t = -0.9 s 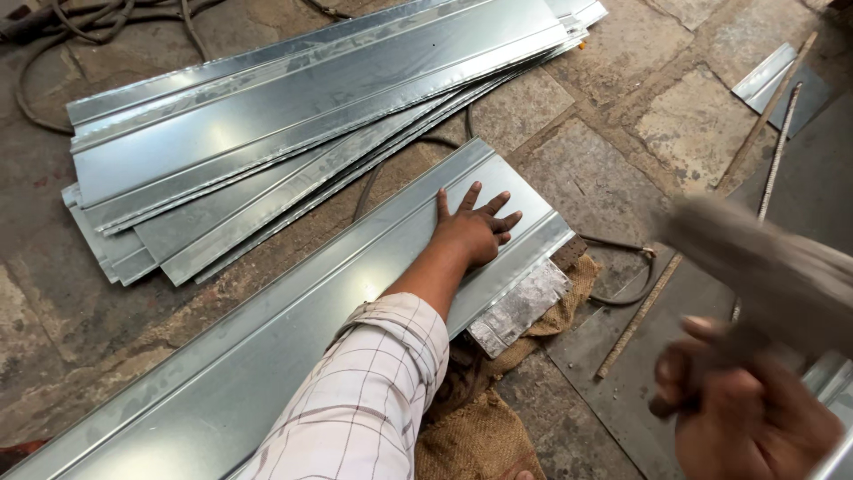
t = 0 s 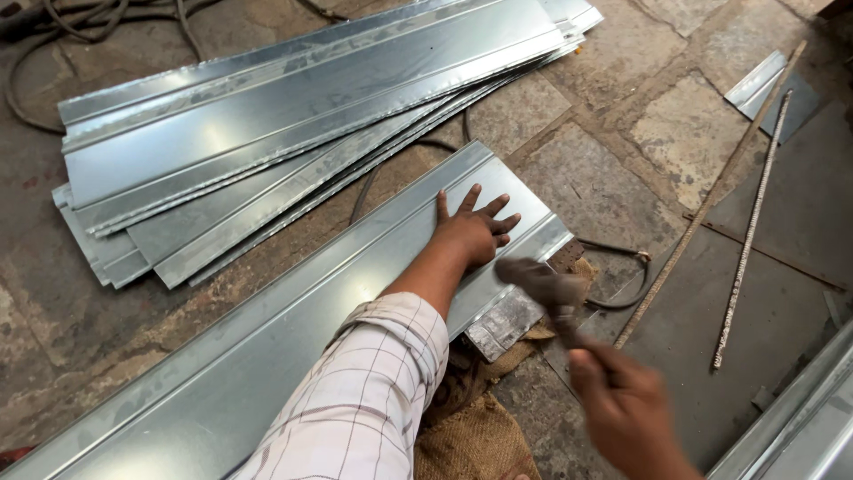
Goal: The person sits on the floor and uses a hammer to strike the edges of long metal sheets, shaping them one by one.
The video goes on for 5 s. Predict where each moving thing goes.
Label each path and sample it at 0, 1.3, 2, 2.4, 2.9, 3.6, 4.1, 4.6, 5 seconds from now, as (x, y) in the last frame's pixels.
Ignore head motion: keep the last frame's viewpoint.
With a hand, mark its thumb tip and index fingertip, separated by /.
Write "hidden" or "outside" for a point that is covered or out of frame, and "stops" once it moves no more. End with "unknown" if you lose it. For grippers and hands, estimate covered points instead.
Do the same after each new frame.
hammer: (560, 313) (532, 314) (535, 331) (777, 360) (836, 360) (543, 338) (563, 346) (611, 358) (785, 328)
long ribbed metal sheet: (287, 349) (306, 336) (328, 336) (333, 332) (331, 333) (339, 322) (345, 316) (346, 320) (349, 312)
left hand: (504, 238)/(521, 217) (261, 304)/(215, 315) (292, 273)/(247, 289) (308, 265)/(256, 279) (309, 267)/(254, 277) (312, 262)/(260, 279) (323, 254)/(274, 273) stops
right hand: (576, 359)/(564, 352) (543, 344)/(549, 343) (558, 353)/(556, 359) (744, 420)/(689, 368) (796, 442)/(730, 383) (560, 366)/(551, 367) (569, 379)/(555, 369) (615, 391)/(602, 370) (760, 420)/(700, 403)

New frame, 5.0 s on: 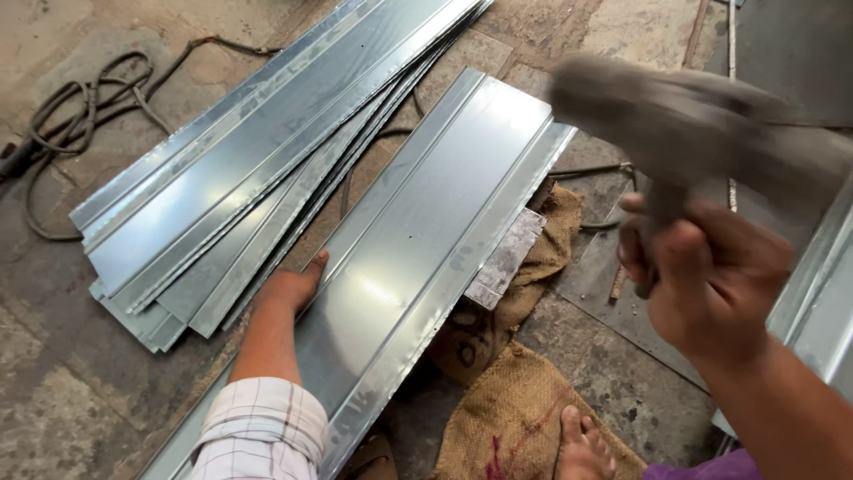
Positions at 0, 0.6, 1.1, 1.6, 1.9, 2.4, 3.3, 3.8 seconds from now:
hammer: (670, 167) (690, 238) (676, 177) (665, 172) (505, 263) (495, 280) (643, 267) (517, 296)
long ribbed metal sheet: (363, 296) (369, 288) (373, 290) (372, 287) (371, 287) (376, 284) (379, 280) (381, 280)
left hand: (326, 250)/(289, 278) (330, 240)/(297, 262) (331, 236)/(299, 267) (329, 231)/(301, 263) (331, 229)/(297, 256) (334, 225)/(301, 256) (338, 220)/(312, 252) (344, 220)/(317, 254)
right hand: (665, 248)/(631, 257) (672, 281)/(617, 258) (652, 250)/(619, 256) (674, 258)/(628, 238) (517, 284)/(525, 292) (523, 298)/(525, 297) (601, 301)/(575, 276) (548, 316)/(524, 298)

